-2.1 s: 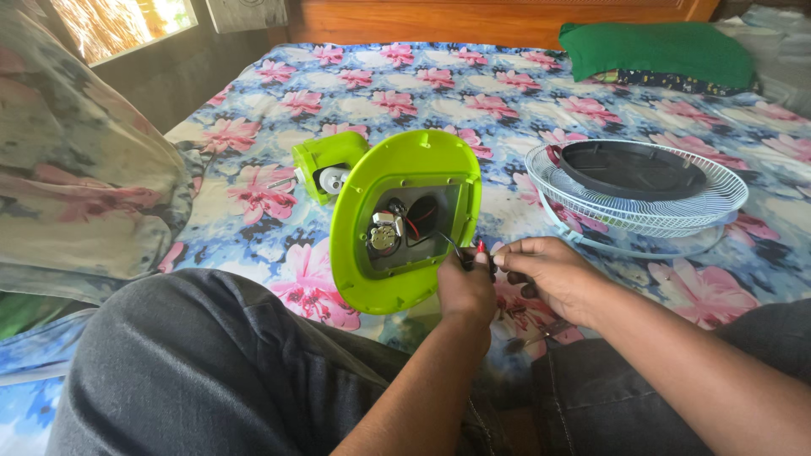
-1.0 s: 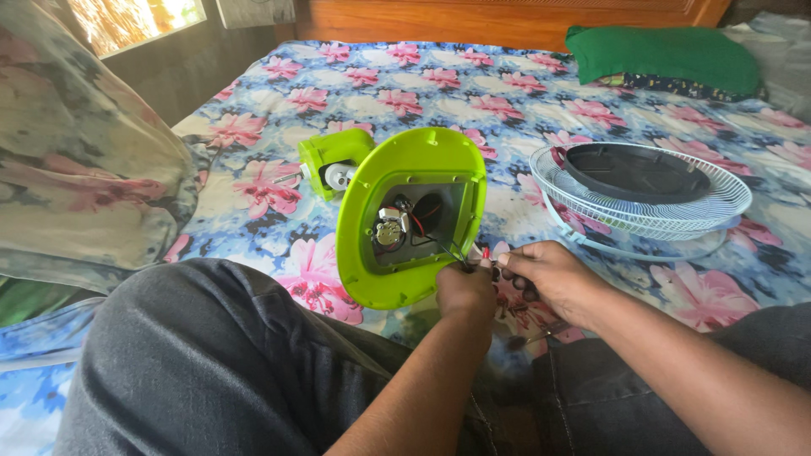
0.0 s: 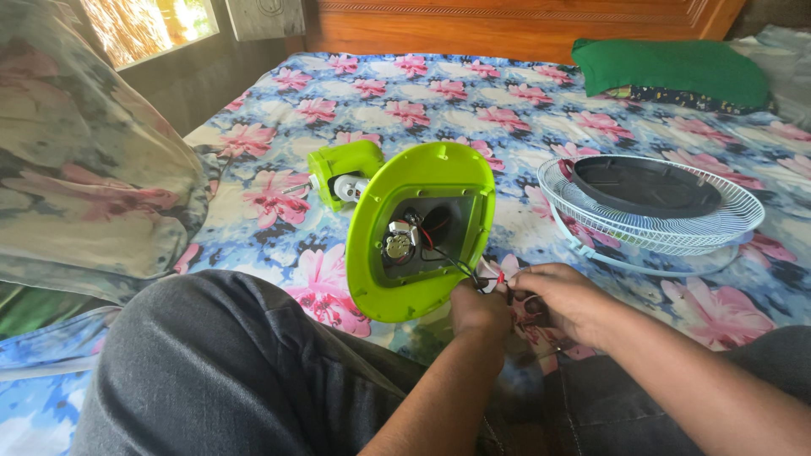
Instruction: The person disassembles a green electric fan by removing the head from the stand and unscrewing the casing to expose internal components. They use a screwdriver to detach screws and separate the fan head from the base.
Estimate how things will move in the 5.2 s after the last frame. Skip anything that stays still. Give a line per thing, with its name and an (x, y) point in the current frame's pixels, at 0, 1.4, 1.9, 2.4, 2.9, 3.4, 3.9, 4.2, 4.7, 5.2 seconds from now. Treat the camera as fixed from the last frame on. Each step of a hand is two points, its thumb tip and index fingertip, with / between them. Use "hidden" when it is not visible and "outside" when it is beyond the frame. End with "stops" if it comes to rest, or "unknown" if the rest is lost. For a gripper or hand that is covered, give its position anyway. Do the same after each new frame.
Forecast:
red and black fan wires: (474, 272) (443, 257) (458, 260) (459, 262) (460, 264) (463, 266) (466, 261) (467, 259) (466, 259) (448, 266)
left hand: (506, 289)/(490, 285) (457, 284)/(438, 287) (472, 266)/(461, 269) (484, 259)/(480, 264) (482, 267)/(475, 273) (482, 270)/(472, 279) (490, 265)/(485, 271) (501, 271)/(490, 284) (499, 272)/(481, 288) (469, 270)/(464, 280)
right hand: (515, 283)/(510, 288) (460, 240)/(472, 236) (497, 239)/(492, 245) (499, 268)/(493, 275) (499, 269)/(491, 287) (495, 277)/(489, 290) (507, 269)/(498, 279) (510, 264)/(502, 279) (493, 268)/(489, 281) (497, 234)/(488, 236)

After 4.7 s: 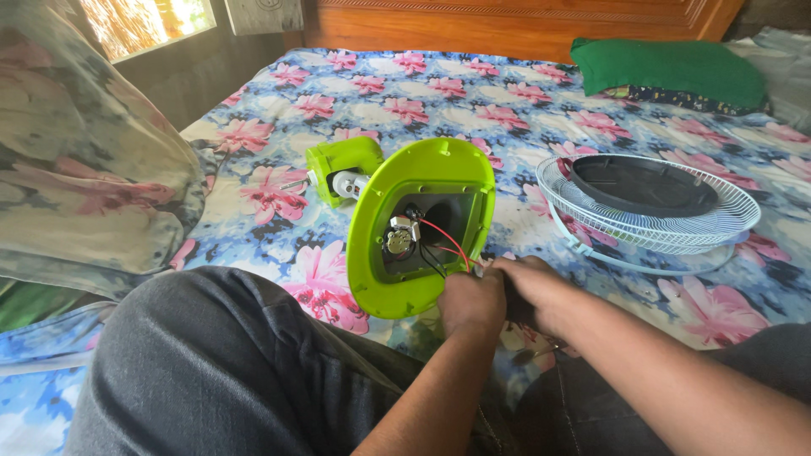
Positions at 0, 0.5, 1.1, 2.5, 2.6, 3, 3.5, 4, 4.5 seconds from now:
green and grey electric fan: (405, 215) (405, 215) (405, 213) (407, 214) (410, 215) (412, 212) (409, 216) (402, 199) (397, 141)
red and black fan wires: (461, 256) (444, 262) (432, 248) (434, 257) (435, 256) (455, 284) stops
left hand: (495, 268)/(477, 285) (464, 266)/(459, 277) (458, 256)/(421, 253) (441, 277)/(414, 268) (440, 265)/(404, 265) (378, 183)/(366, 186) (386, 186)/(386, 202) (405, 177)/(405, 189) (412, 131)/(387, 122)
right hand: (488, 265)/(484, 277) (492, 231)/(484, 232) (516, 179)/(510, 184) (480, 238)/(474, 227) (482, 244)/(477, 233) (493, 200)/(492, 197) (478, 165)/(478, 159) (484, 129)/(475, 136) (564, 244)/(559, 248)

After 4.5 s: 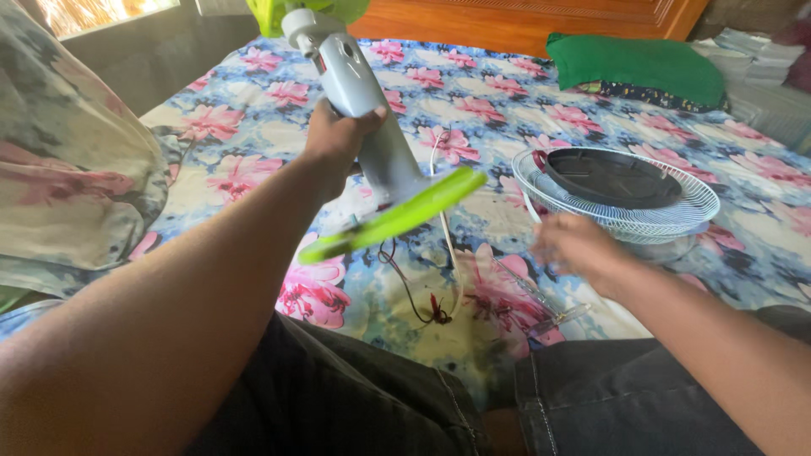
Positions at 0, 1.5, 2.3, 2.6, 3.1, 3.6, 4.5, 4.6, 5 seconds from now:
green and grey electric fan: (367, 127) (431, 164) (425, 167) (424, 168) (420, 169) (422, 171) (420, 169) stops
clear-handled screwdriver: (535, 293) (503, 196) (501, 205) (499, 206) (499, 207) (494, 200) (494, 196) (496, 199) (491, 191)
left hand: (382, 116)/(356, 107) (442, 168)/(414, 154) (433, 169)/(421, 159) (434, 169)/(417, 157) (432, 170)/(416, 160) stops
right hand: (538, 232)/(534, 236) (501, 206)/(499, 215) (495, 190)/(481, 208) (491, 197)/(483, 212) (496, 191)/(475, 208) (491, 183)/(466, 202) (487, 179)/(453, 192) (487, 184)/(460, 193) (484, 184)/(461, 190)

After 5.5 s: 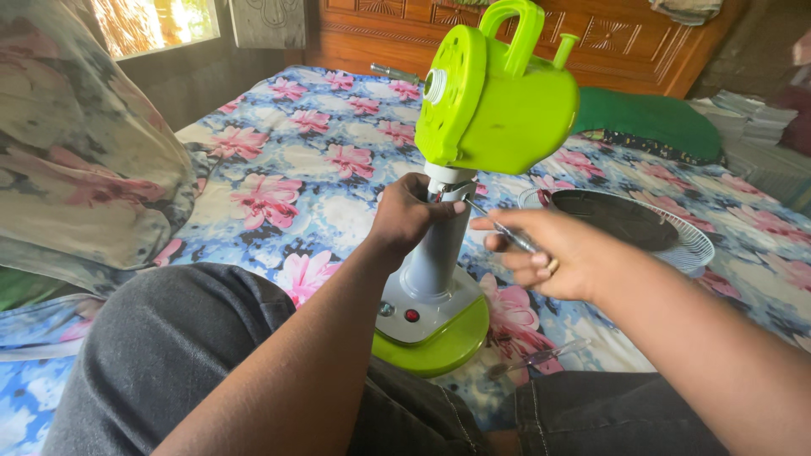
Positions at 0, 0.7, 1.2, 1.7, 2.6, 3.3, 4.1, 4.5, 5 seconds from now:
right hand: (495, 223)/(474, 225) (506, 212)/(464, 211) (499, 211)/(468, 212) (498, 226)/(485, 210) (490, 232)/(482, 222) (495, 213)/(464, 224) (494, 221)/(478, 221) (500, 227)/(474, 229) (500, 222)/(479, 234)

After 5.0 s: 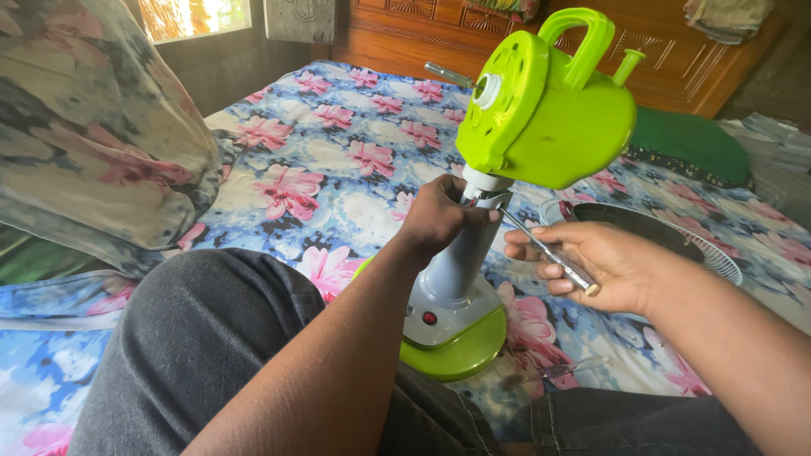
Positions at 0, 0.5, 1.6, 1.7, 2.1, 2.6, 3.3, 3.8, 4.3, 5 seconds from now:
left hand: (493, 216)/(473, 197) (493, 218)/(470, 196) (493, 216)/(472, 194) (492, 216)/(470, 195) (492, 216)/(470, 194) (491, 216)/(468, 196) (494, 216)/(470, 195) (493, 216)/(471, 193) (491, 205)/(463, 185) (505, 198)/(478, 191)
right hand: (534, 233)/(511, 243) (532, 230)/(522, 235) (531, 235)/(517, 244) (523, 242)/(519, 241) (527, 230)/(528, 239) (520, 230)/(527, 237) (513, 220)/(513, 233) (507, 222)/(518, 225) (511, 211)/(508, 222) (520, 216)/(514, 220)

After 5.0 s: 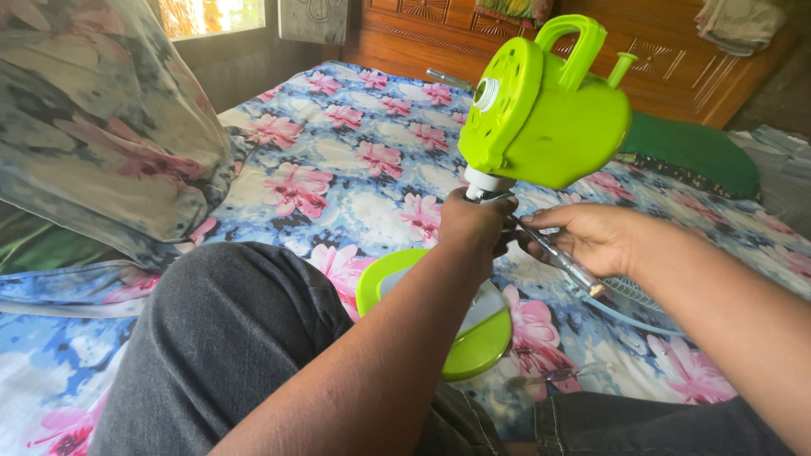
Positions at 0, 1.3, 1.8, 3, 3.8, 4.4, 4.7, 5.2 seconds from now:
clear-handled screwdriver: (553, 251) (555, 238) (556, 243) (559, 242) (537, 228) (538, 225) (542, 217) (547, 209)
left hand: (518, 198)/(491, 190) (509, 209)/(473, 184) (514, 210)/(475, 183) (520, 211)/(475, 182) (483, 205)/(480, 189) (506, 213)/(486, 200) (506, 214)/(484, 201) (504, 216)/(479, 205)
right hand: (531, 217)/(525, 221) (550, 234)/(551, 251) (555, 243)/(550, 254) (558, 238)/(550, 237) (518, 199)/(520, 211) (513, 204)/(515, 210) (511, 208)/(517, 211) (506, 210)/(521, 206)

